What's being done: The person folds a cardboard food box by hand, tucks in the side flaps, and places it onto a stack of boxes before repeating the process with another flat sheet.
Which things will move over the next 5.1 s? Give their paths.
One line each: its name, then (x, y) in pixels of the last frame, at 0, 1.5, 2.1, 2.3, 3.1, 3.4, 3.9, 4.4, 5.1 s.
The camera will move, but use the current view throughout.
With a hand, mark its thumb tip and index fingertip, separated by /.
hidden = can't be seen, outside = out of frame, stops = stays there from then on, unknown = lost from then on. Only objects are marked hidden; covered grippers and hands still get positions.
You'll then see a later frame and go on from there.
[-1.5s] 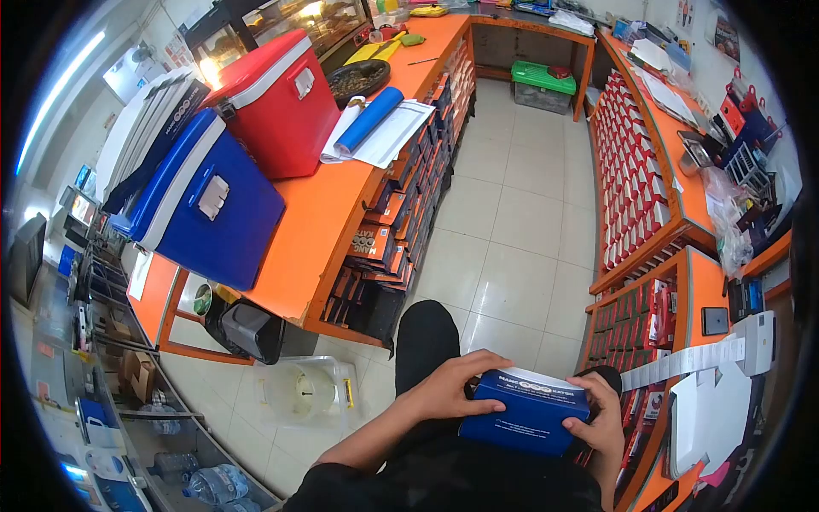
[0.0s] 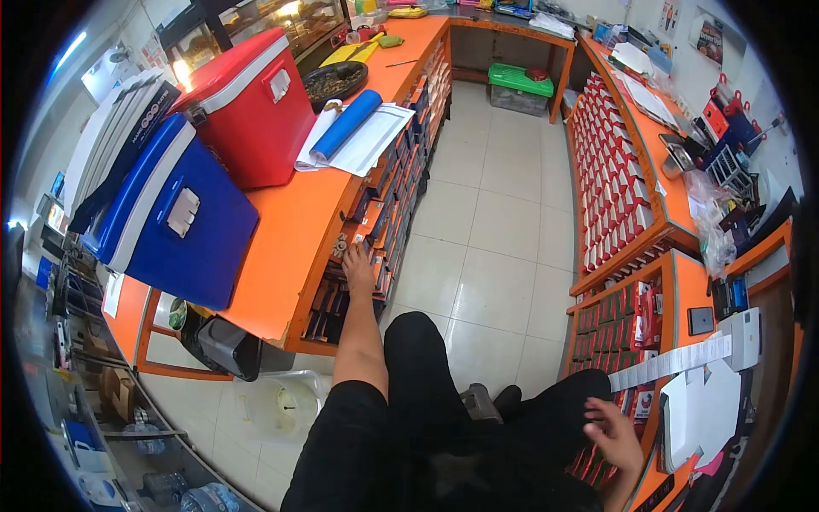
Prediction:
blue and orange cardboard food box: (700, 412) (700, 412) (700, 412) (700, 412) (703, 408) (710, 407) (737, 370) (739, 378) (589, 374)
left hand: (366, 260)/(356, 237) (474, 349)/(475, 326) (478, 353)/(478, 331) (479, 353)/(480, 331) (478, 357)/(478, 336) (478, 356)/(479, 336) (496, 350)/(503, 333) (494, 357)/(503, 341) (541, 413)/(573, 402)
right hand: (586, 427)/(592, 399) (673, 414)/(666, 416) (666, 420)/(666, 415) (668, 424)/(667, 418) (673, 415)/(672, 412) (682, 421)/(684, 420) (713, 413)/(716, 406) (713, 427)/(719, 413) (608, 437)/(621, 425)

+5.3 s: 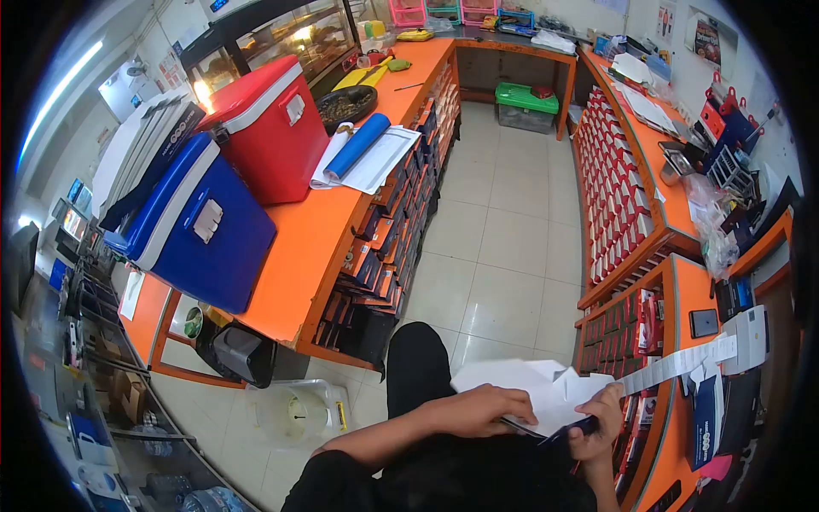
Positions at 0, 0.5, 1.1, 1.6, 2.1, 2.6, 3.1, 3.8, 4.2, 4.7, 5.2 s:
blue and orange cardboard food box: (537, 397) (530, 416) (533, 425) (531, 388) (432, 285) (542, 395) (508, 420) (500, 406) (536, 391) (552, 381) (555, 372)
blue and orange cardboard food box: hidden hidden hidden hidden (715, 375) (736, 398) stops
left hand: (513, 431)/(534, 420) (506, 434)/(513, 439) (520, 430)/(530, 422) (498, 388)/(506, 384) (404, 344)/(405, 332) (511, 406)/(516, 393) (499, 421)/(501, 424) (511, 405)/(507, 410) (504, 383)/(506, 368) (517, 389)/(528, 365) (523, 402)/(531, 381)
right hand: (566, 426)/(580, 409) (550, 422)/(566, 401) (535, 454)/(578, 381) (536, 443)/(566, 394) (702, 406)/(726, 416) (631, 406)/(664, 369) (525, 423)/(533, 419) (528, 402)/(535, 395) (557, 384)/(558, 375) (550, 404)/(560, 388) (553, 400)/(558, 388)

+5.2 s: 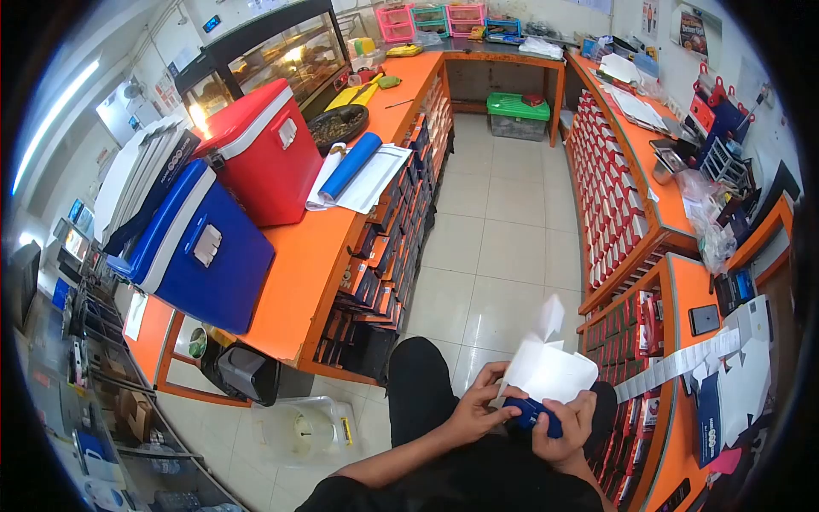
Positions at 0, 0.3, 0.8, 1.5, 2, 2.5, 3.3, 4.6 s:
blue and orange cardboard food box: (545, 381) (544, 381) (542, 388) (540, 406) (549, 407) (537, 408) (536, 366) (538, 354)
left hand: (518, 411)/(525, 390) (520, 411)/(527, 388) (523, 416)/(529, 388) (523, 422)/(547, 387) (522, 433)/(551, 402) (520, 414)/(528, 380) (491, 370)/(481, 353) (464, 362)/(471, 342)
right hand: (548, 408)/(551, 397) (541, 416)/(542, 407) (542, 420)/(544, 409) (546, 413)/(552, 406) (551, 410)/(562, 402) (545, 408)/(557, 402) (617, 380)/(615, 364) (607, 389)/(593, 362)

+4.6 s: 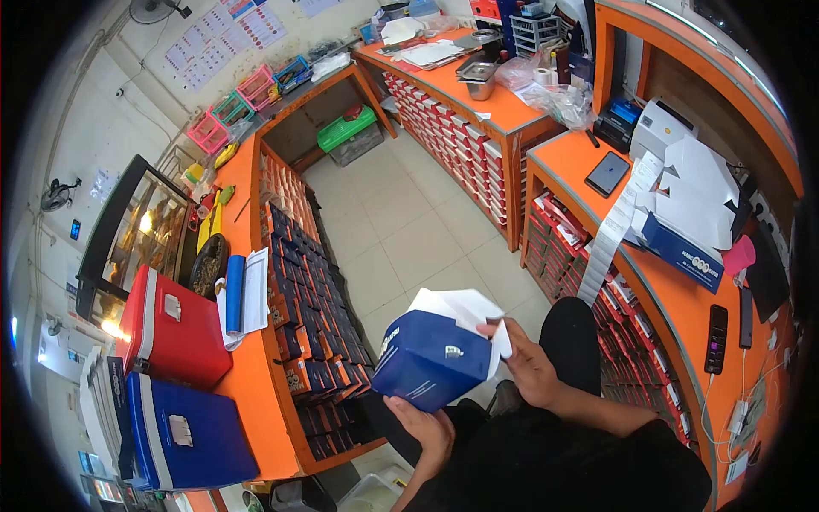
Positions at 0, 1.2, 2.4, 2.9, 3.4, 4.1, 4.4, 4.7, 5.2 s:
blue and orange cardboard food box: (435, 353) (426, 377) (430, 365) (443, 360) (452, 363) (449, 373) (468, 416) (462, 425) (452, 413)
left hand: (388, 398)/(390, 375) (376, 403)/(379, 380) (406, 393)/(410, 380) (407, 390)/(424, 381) (410, 390)/(417, 380) (410, 402)/(400, 387) (435, 431)/(425, 410) (437, 437)/(421, 405) (440, 438)/(413, 404)
right hand: (512, 344)/(483, 329) (513, 371)/(498, 325) (488, 391)/(473, 340) (503, 359)/(489, 325) (499, 357)/(488, 324) (492, 364)/(486, 337) (507, 396)/(492, 366) (495, 413)/(482, 370) (493, 415)/(481, 380)

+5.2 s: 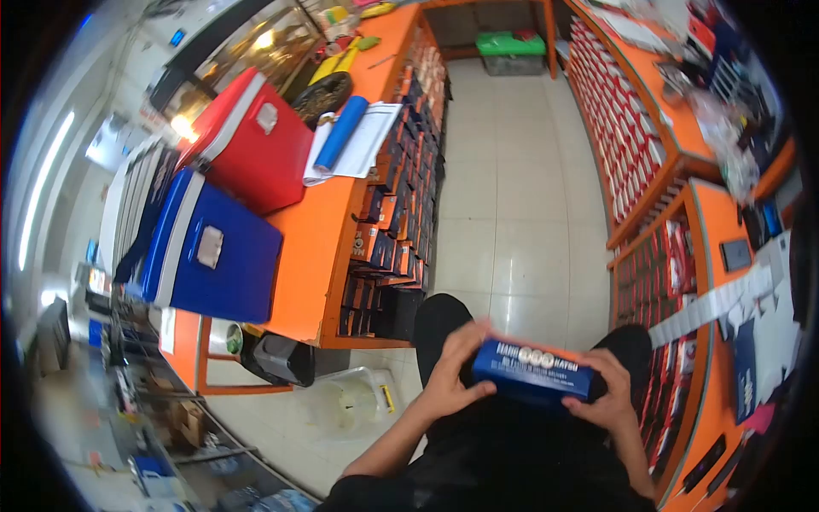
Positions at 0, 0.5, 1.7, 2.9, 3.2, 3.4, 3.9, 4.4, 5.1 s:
blue and orange cardboard food box: (531, 372) (458, 317) hidden hidden hidden hidden hidden hidden hidden
blue and orange cardboard food box: (765, 335) hidden hidden (765, 377) (748, 392) (725, 426) (701, 435) (665, 359) (582, 421)
left hand: (504, 390)/(498, 341) (440, 322)/(442, 314) (339, 253)/(342, 252) (518, 359)/(522, 352) (534, 357)/(537, 351) (544, 359)/(546, 350) (684, 412)/(699, 418) (615, 399)/(624, 399) (551, 421)/(543, 428)
right hand: (562, 396)/(578, 357) (542, 379)/(537, 353) (602, 364)/(603, 353) (715, 382)/(711, 385) (703, 401)/(703, 404) (681, 430)/(695, 412) (650, 445)/(668, 429) (616, 446)/(613, 431) (561, 439)/(559, 429)

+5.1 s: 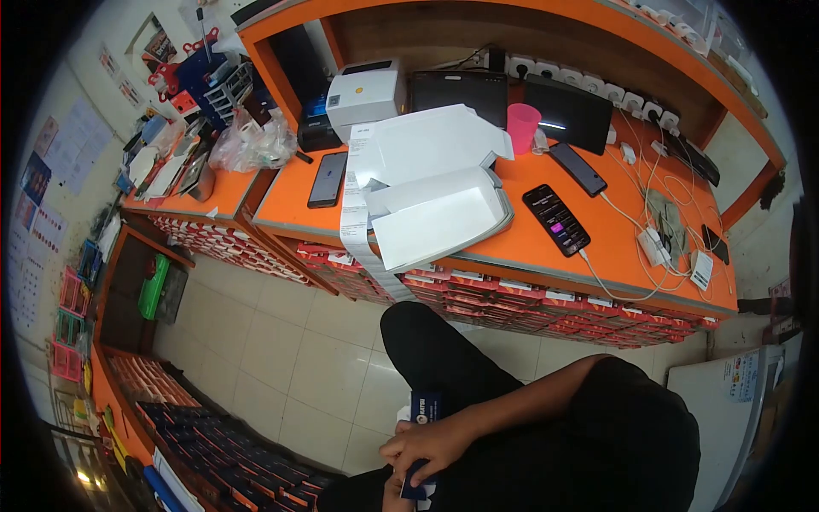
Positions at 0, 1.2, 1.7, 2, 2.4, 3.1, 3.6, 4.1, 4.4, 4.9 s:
blue and orange cardboard food box: (421, 442) (354, 473) (357, 487) (344, 487) (333, 504) outside (279, 496) (291, 462) (300, 450) (305, 451)
left hand: (414, 470)/(426, 472) (371, 473)/(376, 472) (362, 478)/(365, 476) (351, 500)/(350, 496) outside outside (327, 510)/(306, 509) (324, 484)/(305, 474) (303, 477)/(297, 448) (322, 472)/(295, 449)
right hand: (418, 483)/(408, 481) (379, 461)/(374, 456) (371, 461)/(359, 457) (368, 457)/(356, 456) (372, 506)/(351, 509) outside outside (320, 459)/(314, 464) (311, 451)/(315, 451) (305, 435)/(314, 436)

